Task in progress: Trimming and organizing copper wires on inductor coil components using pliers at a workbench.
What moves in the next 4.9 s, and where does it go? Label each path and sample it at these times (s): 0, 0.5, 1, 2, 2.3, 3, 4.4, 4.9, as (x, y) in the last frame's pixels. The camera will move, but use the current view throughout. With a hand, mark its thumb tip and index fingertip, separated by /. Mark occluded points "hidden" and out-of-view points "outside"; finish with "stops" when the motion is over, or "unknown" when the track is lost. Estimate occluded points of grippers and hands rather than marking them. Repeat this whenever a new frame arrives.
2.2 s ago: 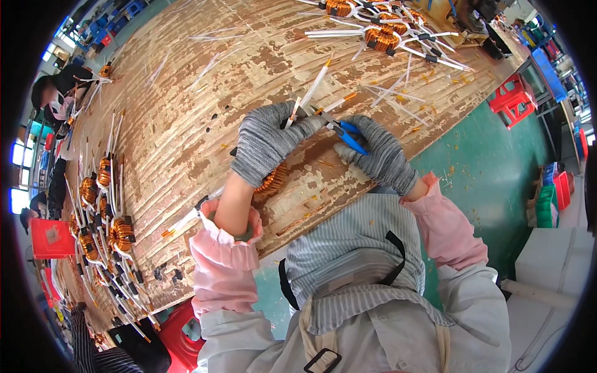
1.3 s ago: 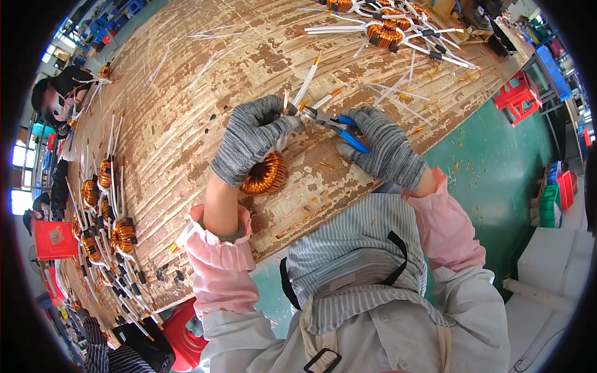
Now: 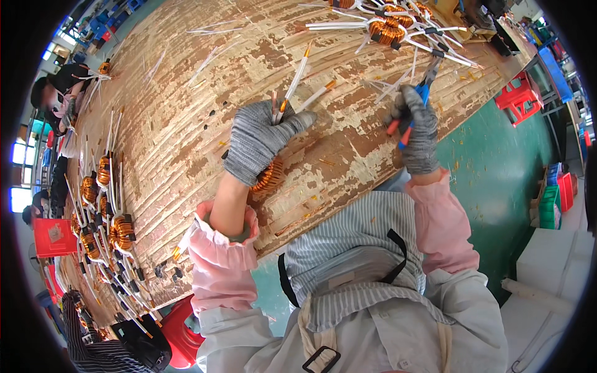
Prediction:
blue-handled cutting pliers: (422, 93) (339, 129) (336, 126) (336, 129) (336, 129) (338, 135) (355, 97) (365, 146)
left hand: (308, 120)/(287, 129) (293, 119)/(294, 109) (291, 116)/(295, 103) (295, 116)/(302, 101) (295, 117)/(303, 101) (296, 118)/(304, 101) (315, 133)/(315, 127) (312, 135)/(314, 129)
right hand: (396, 102)/(389, 98) (339, 142)/(347, 116) (337, 144)/(344, 115) (334, 149)/(342, 119) (333, 148)/(344, 121) (335, 154)/(345, 127) (357, 115)/(366, 88) (364, 162)/(372, 143)

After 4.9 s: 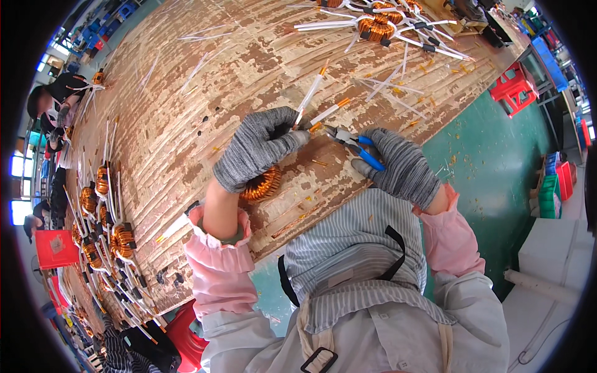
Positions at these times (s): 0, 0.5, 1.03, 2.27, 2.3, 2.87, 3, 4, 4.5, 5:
blue-handled cutting pliers: (357, 145) (350, 147) (350, 149) (377, 131) (377, 131) (371, 125) (370, 126) (369, 127) (375, 119) (373, 125)
left hand: (303, 137)/(305, 130) (301, 137)/(302, 134) (302, 137)/(299, 137) (313, 147)/(310, 138) (313, 147)/(311, 138) (314, 152)/(306, 140) (315, 152)/(306, 139) (310, 152)/(310, 137) stops
right hand: (357, 161)/(365, 142) (350, 165)/(360, 149) (348, 164)/(355, 149) (399, 141)/(384, 109) (400, 140)/(384, 108) (398, 130)/(379, 102) (397, 131)/(378, 103) (396, 133)/(379, 106) (396, 128)/(384, 100) (395, 134)/(383, 106)

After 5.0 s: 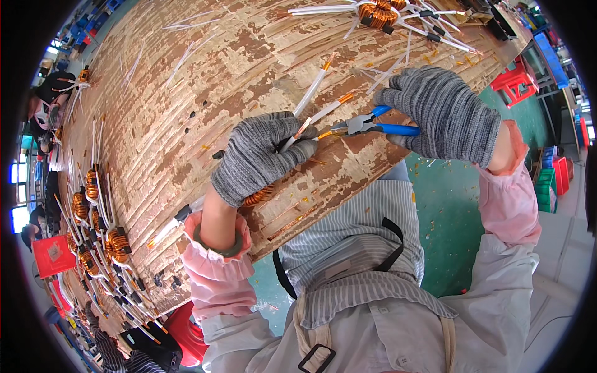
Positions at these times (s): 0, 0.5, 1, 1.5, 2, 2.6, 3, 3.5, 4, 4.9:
blue-handled cutting pliers: (376, 121) (374, 124) (371, 124) (361, 141) (344, 144) (335, 118) (332, 121) (354, 119) (325, 117) (398, 84)
copper inductor coil with white leads: (257, 192) (257, 192) (256, 191) (256, 190) (253, 183) (253, 182) (254, 182) (251, 181) (250, 180) (249, 187)
left hand: (306, 149)/(306, 135) (305, 148)/(306, 134) (305, 145)/(306, 134) (300, 139)/(302, 127) (291, 125)/(295, 118) (290, 124)/(288, 119) (292, 125)/(289, 123) (282, 123)/(284, 115) (275, 124)/(278, 115) (290, 124)/(296, 109)
right hand: (400, 132)/(388, 102) (399, 132)/(385, 104) (396, 127)/(379, 102) (373, 159)/(373, 137) (347, 162)/(354, 135) (345, 132)/(349, 92) (341, 132)/(343, 106) (333, 149)/(334, 134) (329, 130)/(335, 95) (389, 85)/(384, 87)

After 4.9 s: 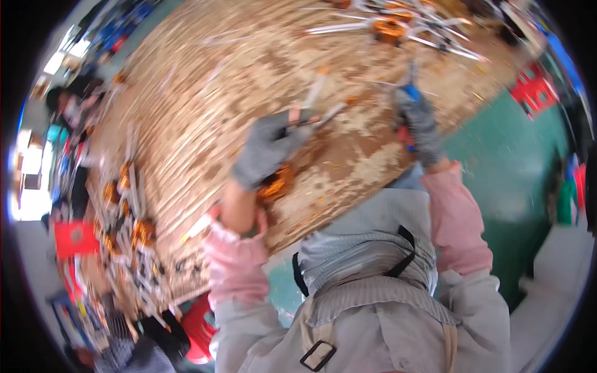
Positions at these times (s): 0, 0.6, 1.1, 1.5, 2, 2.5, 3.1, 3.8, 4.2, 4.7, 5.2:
blue-handled cutting pliers: (409, 96) (420, 98) (374, 92) (357, 79) (383, 95) (383, 94) (384, 107) (387, 117) (382, 111) (390, 120) (401, 118)
copper inductor coil with white leads: (273, 182) (274, 171) (280, 181) (282, 179) (276, 175) (278, 176) (282, 177) (283, 181) (284, 178) (283, 179) (288, 176)
left hand: (312, 130)/(318, 117) (310, 88)/(308, 85) (332, 105)/(331, 101) (330, 109)/(329, 101) (332, 100)/(333, 96) (331, 96)/(340, 101) (340, 104)/(349, 112) (342, 118)/(352, 122) (339, 109)/(349, 116) (343, 121)/(349, 119) (355, 117)/(361, 111)
right hand: (401, 97)/(398, 99) (405, 100)/(400, 107) (361, 95)/(364, 91) (340, 83)/(350, 88) (367, 94)/(370, 79) (374, 102)/(381, 93) (377, 127)/(371, 117) (380, 135)/(372, 122) (375, 120)/(378, 115) (372, 124)/(379, 118) (384, 122)/(392, 112)

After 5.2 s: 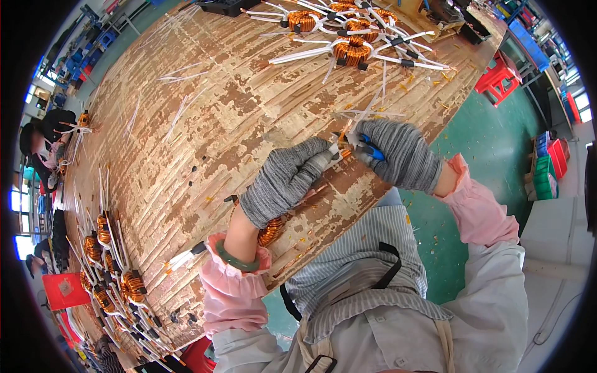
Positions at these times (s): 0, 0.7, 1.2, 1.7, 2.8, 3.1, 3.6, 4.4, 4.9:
blue-handled cutting pliers: (370, 148) (374, 150) (406, 125) (389, 138) (328, 157) (335, 150) (372, 124) (337, 130) (343, 130)
copper inductor coil with white leads: (266, 228) (262, 220) (265, 223) (262, 223) (259, 225) (264, 217) (265, 211) (261, 208) (254, 204)
left hand: (324, 159)/(329, 149) (326, 160)/(328, 148) (324, 156)/(329, 149) (281, 160)/(291, 164) (279, 172)/(288, 169) (317, 145)/(312, 142) (301, 127)/(301, 133) (286, 101)/(297, 102) (283, 103)/(295, 107)
right hand: (353, 157)/(360, 143) (356, 168)/(354, 150) (409, 116)/(399, 111) (378, 149)/(376, 131) (329, 172)/(326, 153) (329, 169)/(332, 150) (358, 132)/(357, 117) (342, 148)/(349, 120) (351, 143)/(356, 115)

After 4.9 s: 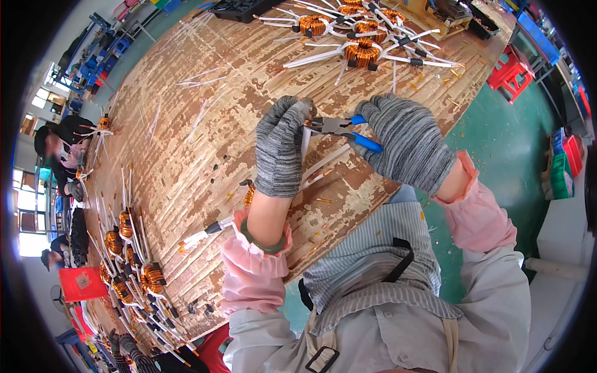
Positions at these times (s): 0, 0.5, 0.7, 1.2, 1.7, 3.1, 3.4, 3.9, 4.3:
blue-handled cutting pliers: (353, 129) (357, 149) (358, 142) (358, 139) (356, 147) (359, 151) (359, 154) (365, 137) (365, 134)
left hand: (295, 105)/(307, 108) (303, 108)/(310, 107) (305, 107)/(311, 106) (318, 134)/(322, 139) (310, 121)/(318, 122) (301, 109)/(308, 105) (313, 126)/(321, 130) (314, 135)/(317, 137) (315, 137)/(318, 138)
right hand: (361, 141)/(365, 114) (354, 163)/(353, 176) (354, 156)/(361, 144) (355, 155)/(364, 142) (347, 163)/(356, 156) (350, 172)/(353, 162) (353, 170)/(352, 172) (356, 150)/(365, 125) (353, 148)/(358, 120)

